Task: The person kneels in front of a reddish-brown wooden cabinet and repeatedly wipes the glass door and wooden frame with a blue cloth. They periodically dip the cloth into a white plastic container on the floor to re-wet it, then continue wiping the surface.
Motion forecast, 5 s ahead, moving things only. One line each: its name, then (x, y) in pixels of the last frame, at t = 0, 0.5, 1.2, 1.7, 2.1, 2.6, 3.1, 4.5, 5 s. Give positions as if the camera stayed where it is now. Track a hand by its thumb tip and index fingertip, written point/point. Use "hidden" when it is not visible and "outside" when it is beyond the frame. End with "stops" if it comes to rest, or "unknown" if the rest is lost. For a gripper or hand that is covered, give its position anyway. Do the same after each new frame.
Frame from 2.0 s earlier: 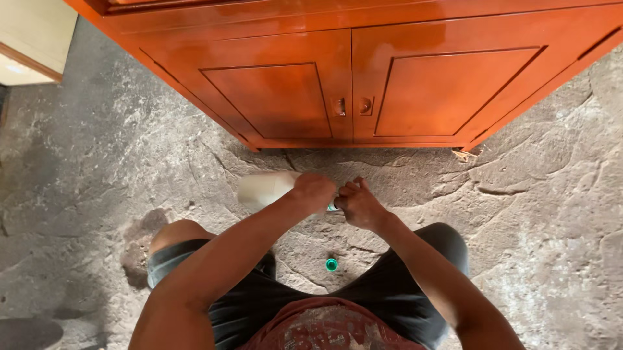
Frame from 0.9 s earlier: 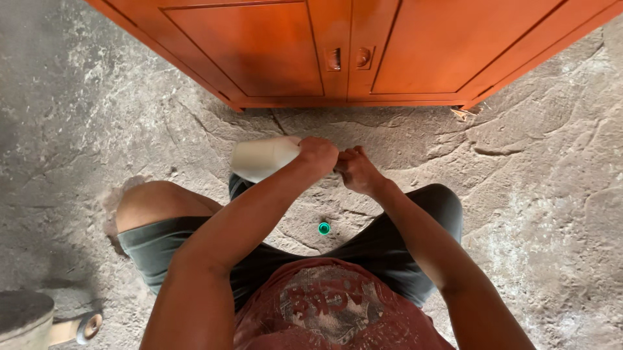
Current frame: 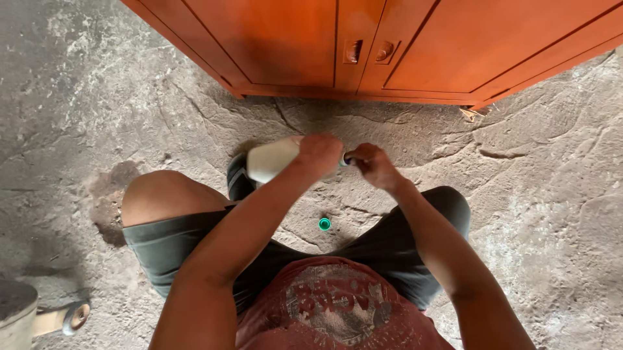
white plastic jug: (282, 158) (337, 162) (339, 167) (290, 187) stops
small blue cloth: (349, 158) (374, 146) (407, 137) outside outside outside outside outside outside
left hand: (333, 156)/(332, 155) (338, 169)/(334, 159) (349, 165)/(352, 152) (408, 58)/(393, 30) (430, 101)/(434, 80) (424, 116)/(422, 110) (432, 91)/(435, 65) outside outside
right hand: (350, 163)/(346, 159) (372, 150)/(368, 146) (418, 134)/(409, 125) outside outside outside outside outside outside

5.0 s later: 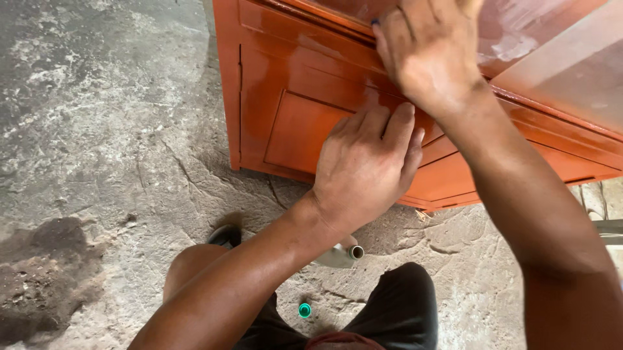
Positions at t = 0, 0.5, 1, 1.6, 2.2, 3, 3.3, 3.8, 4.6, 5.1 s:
small blue cloth: (376, 22) (376, 16) (392, 19) (417, 19) outside (433, 24) outside (505, 153) (444, 173) (410, 115)
sliding glass door pane: (501, 29) (501, 29) (501, 29) (501, 29) (501, 29) (501, 29) (501, 29) (501, 29) outside outside
left hand: (418, 136)/(406, 112) (431, 131)/(418, 113) (441, 128)/(430, 109) (450, 129)/(436, 108) (455, 135)/(441, 111) (448, 131)/(435, 119) (445, 125)/(435, 100) outside outside (373, 83)/(363, 60)
right hand: (406, 42)/(410, 40) (406, 28)/(409, 32) (419, 35)/(425, 39) (431, 35)/(436, 28) (383, 10)/(389, 6) (447, 37)/(461, 35) (400, 20)/(408, 17) (498, 150)/(515, 151) (436, 168)/(451, 172) (408, 116)/(425, 113)

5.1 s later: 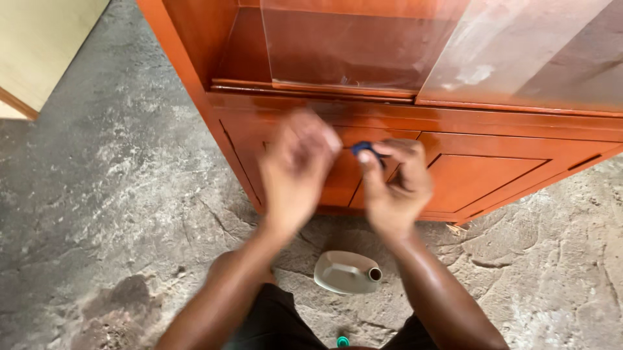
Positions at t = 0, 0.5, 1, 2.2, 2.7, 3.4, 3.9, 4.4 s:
small blue cloth: (366, 152) (234, 25) (339, 59) (370, 90) (323, 77) (352, 172) (401, 163) (424, 75)
sliding glass door pane: (404, 49) (404, 49) (404, 49) (404, 49) (404, 49) (404, 49) (404, 49) (351, 57)
left hand: (326, 136)/(316, 120) (233, 15)/outside (336, 53)/(343, 43) (369, 85)/(379, 88) (323, 68)/(334, 72) (330, 172)/(332, 159) (375, 182)/(373, 159) (281, 32)/(258, 24)
right hand: (365, 153)/(377, 148) (367, 76)/(361, 61) (403, 83)/(394, 69) (396, 87)/(390, 76) (388, 88)/(383, 77) (345, 175)/(348, 154) (407, 166)/(404, 144) (410, 80)/(419, 74)

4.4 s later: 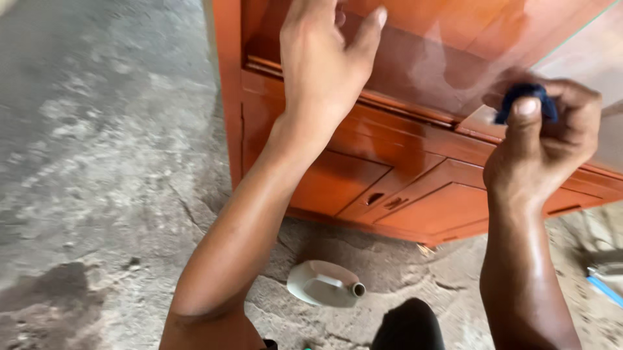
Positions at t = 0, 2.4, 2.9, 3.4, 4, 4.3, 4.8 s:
small blue cloth: (526, 98) (346, 87) (415, 35) (364, 50) (326, 60) (309, 62) (318, 67)
sliding glass door pane: (467, 58) hidden hidden (486, 58) (497, 76) (492, 79) (492, 80)
right hand: (509, 100)/(516, 96) (367, 81)/(350, 69) (418, 38)/(408, 32) (380, 18)/(380, 19) (409, 77)/(400, 47) (400, 72)/(393, 40) (394, 64)/(392, 40)

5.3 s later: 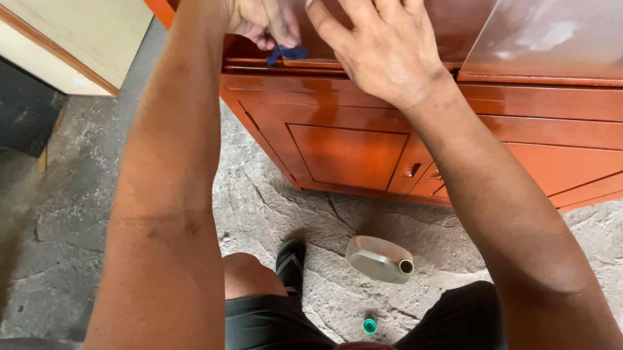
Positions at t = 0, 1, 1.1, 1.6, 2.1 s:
small blue cloth: (286, 53) (295, 113) (357, 168) (515, 189) (526, 195)
sliding glass door pane: (453, 34) (461, 6) (461, 6) (461, 6) outside
left hand: (290, 44)/(292, 40) (281, 130)/(282, 129) (340, 167)/(345, 160) (319, 41)/(290, 11) outside
right hand: (350, 36)/(328, 15) (341, 154)/(349, 122) (350, 189)/(366, 158) (511, 202)/(528, 190) (522, 206)/(538, 195)

